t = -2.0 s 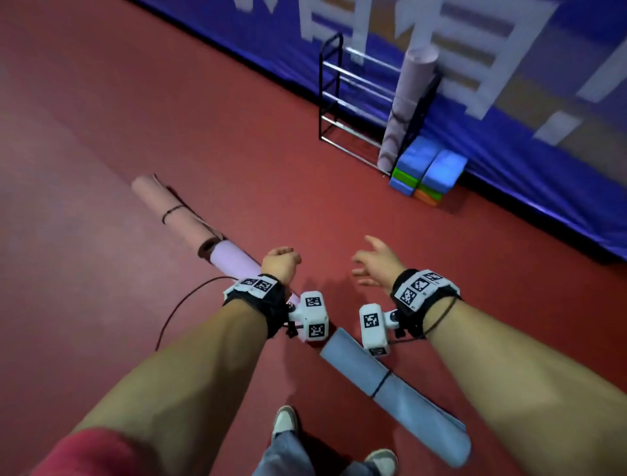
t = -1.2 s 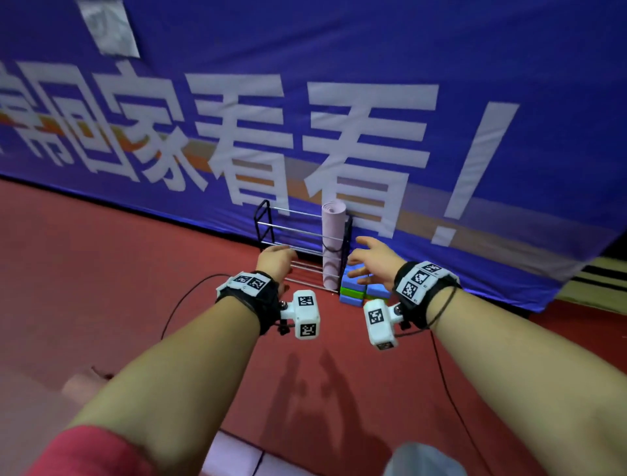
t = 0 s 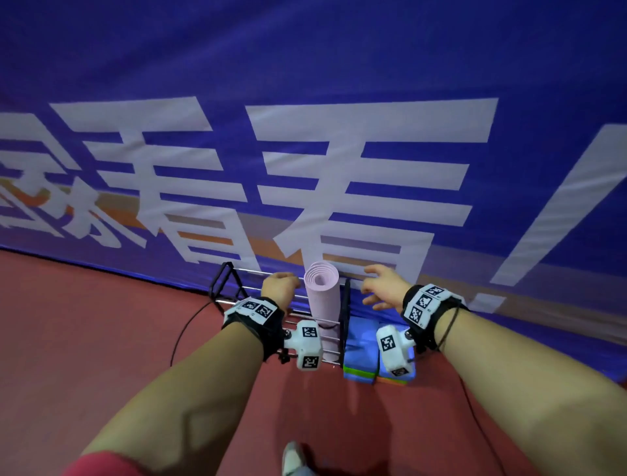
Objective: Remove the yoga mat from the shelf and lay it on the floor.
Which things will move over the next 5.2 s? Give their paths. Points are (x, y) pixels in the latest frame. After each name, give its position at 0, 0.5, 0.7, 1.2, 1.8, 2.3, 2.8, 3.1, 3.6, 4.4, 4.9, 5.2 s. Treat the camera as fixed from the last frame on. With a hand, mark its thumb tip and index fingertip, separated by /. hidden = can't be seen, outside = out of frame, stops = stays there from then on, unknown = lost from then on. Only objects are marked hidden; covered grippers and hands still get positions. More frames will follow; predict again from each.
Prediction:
rolled lilac yoga mat: (325, 309) (326, 303) (328, 311) (329, 313) (327, 287) (356, 239) (568, 350) outside outside outside outside hidden
left hand: (299, 282)/(301, 278) (296, 265)/(300, 264) (299, 273)/(303, 272) (294, 279)/(298, 279) (303, 265)/(299, 259) (363, 266)/(328, 208) outside outside unknown
right hand: (363, 285)/(363, 269) (318, 281)/(319, 276) (313, 289)/(317, 278) (317, 289)/(319, 286) (322, 262)/(320, 249) (366, 202)/(379, 180) outside unknown

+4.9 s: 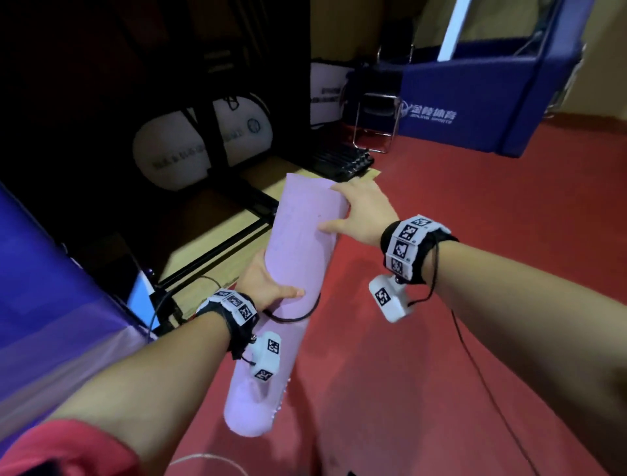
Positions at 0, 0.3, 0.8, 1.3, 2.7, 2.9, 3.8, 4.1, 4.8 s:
rolled lilac yoga mat: (290, 299) (295, 299) outside outside outside outside outside outside outside
left hand: (301, 294)/(280, 257) (317, 290)/(273, 251) outside outside outside outside outside outside outside
right hand: (317, 227)/(332, 191) (314, 222)/(329, 193) (353, 473)/(307, 382) outside outside outside outside outside outside

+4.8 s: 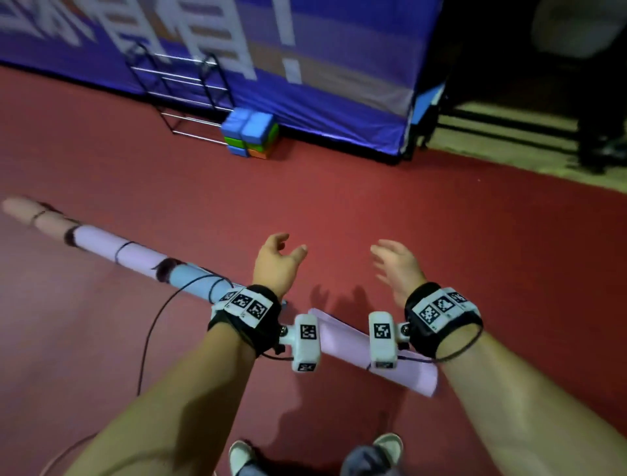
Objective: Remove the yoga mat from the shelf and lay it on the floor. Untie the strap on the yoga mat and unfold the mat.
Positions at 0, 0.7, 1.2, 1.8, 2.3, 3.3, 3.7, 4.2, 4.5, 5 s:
left hand: (304, 244)/(289, 235) outside outside outside outside outside outside (30, 214)/(32, 213) (37, 221)/(33, 221) (36, 220)/(36, 221)
right hand: (369, 248)/(373, 240) outside outside outside outside outside outside (40, 212)/(38, 210) (49, 219)/(48, 219) (49, 230)/(56, 222)

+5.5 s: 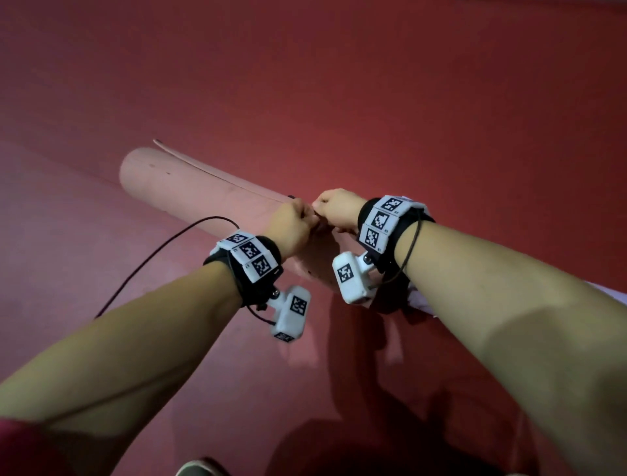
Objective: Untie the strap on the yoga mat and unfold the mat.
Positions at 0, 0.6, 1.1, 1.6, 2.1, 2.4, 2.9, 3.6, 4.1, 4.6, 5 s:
salmon-pink yoga mat: (269, 218) (269, 218) (264, 223) (264, 223) (271, 218) (260, 208) (269, 210) (250, 198) (235, 196) (268, 209) (274, 210)
black elastic loop strap: (310, 211) (299, 218) (297, 229) (305, 235) (337, 238) (346, 229) (362, 240) (356, 217) (406, 197) (406, 176) (376, 189)
left hand: (312, 219)/(312, 223) (281, 208)/(289, 210) (252, 260)/(282, 192) (252, 264)/(279, 197) (266, 261)/(280, 193) (266, 247)/(276, 183) (315, 253)/(342, 188) (303, 245)/(318, 175) (289, 236)/(298, 167) (314, 258)/(341, 203) (312, 274)/(353, 210)
right hand: (315, 206)/(313, 217) (310, 210)/(312, 206) (311, 212)/(315, 219) (330, 221)/(334, 230) (361, 223)/(372, 228) (388, 216)/(403, 220) (392, 223)/(398, 230) (404, 203)/(406, 211) (411, 203)/(413, 211) (404, 167)/(403, 159) (390, 158)/(385, 161)

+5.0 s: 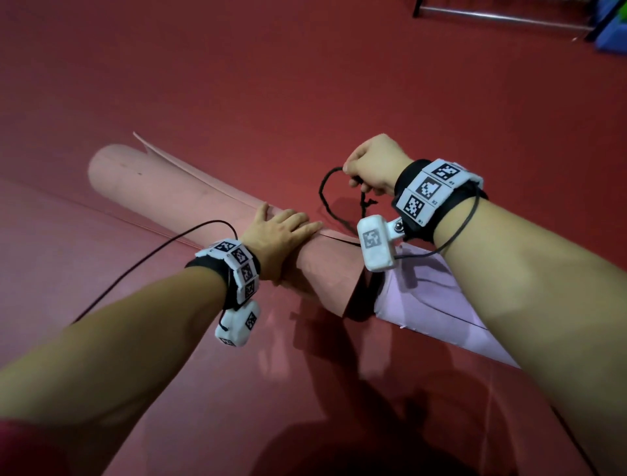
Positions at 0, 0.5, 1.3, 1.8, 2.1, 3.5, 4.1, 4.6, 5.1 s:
salmon-pink yoga mat: (235, 224) (241, 216) (238, 215) (233, 233) (232, 248) (208, 303) (207, 290) (204, 295) (208, 310)
black elastic loop strap: (343, 198) (342, 109) stops
left hand: (278, 288)/(318, 221) (274, 262)/(285, 205) (269, 264)/(276, 197) (277, 229)/(253, 224) (258, 249)/(232, 249) (206, 258)/(204, 231) (214, 259)/(210, 220) (198, 259)/(194, 257) (140, 314)/(55, 321)
right hand: (351, 169)/(346, 173) (303, 169)/(309, 139) (333, 198)/(320, 195) (336, 195)/(333, 188) (327, 205)/(330, 187) (273, 247)/(276, 213) (242, 204)/(243, 171) (240, 223)/(243, 179) (236, 239)/(232, 205)

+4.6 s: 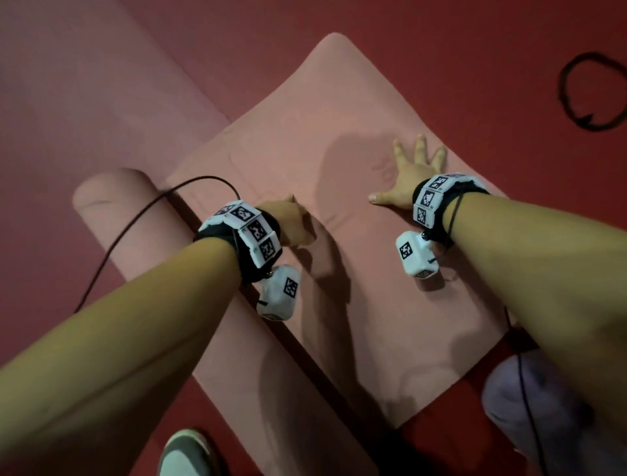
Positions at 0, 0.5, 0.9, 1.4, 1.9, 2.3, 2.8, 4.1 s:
salmon-pink yoga mat: (294, 260) (300, 295) (311, 296) (295, 309) (288, 318) (288, 308) (287, 317) (211, 391)
left hand: (311, 233)/(304, 220) (236, 276)/(156, 251) (199, 304)/(152, 305) (204, 322)/(160, 331) (231, 316)/(179, 284) (226, 324)/(180, 288) (217, 332)/(163, 294) (111, 459)/(78, 427)
right hand: (368, 201)/(397, 142) (356, 218)/(369, 172) (308, 279)/(298, 244) (307, 281)/(292, 252) (364, 232)/(365, 198) (384, 238)/(401, 190) (337, 266)/(319, 234) (188, 401)/(164, 367)

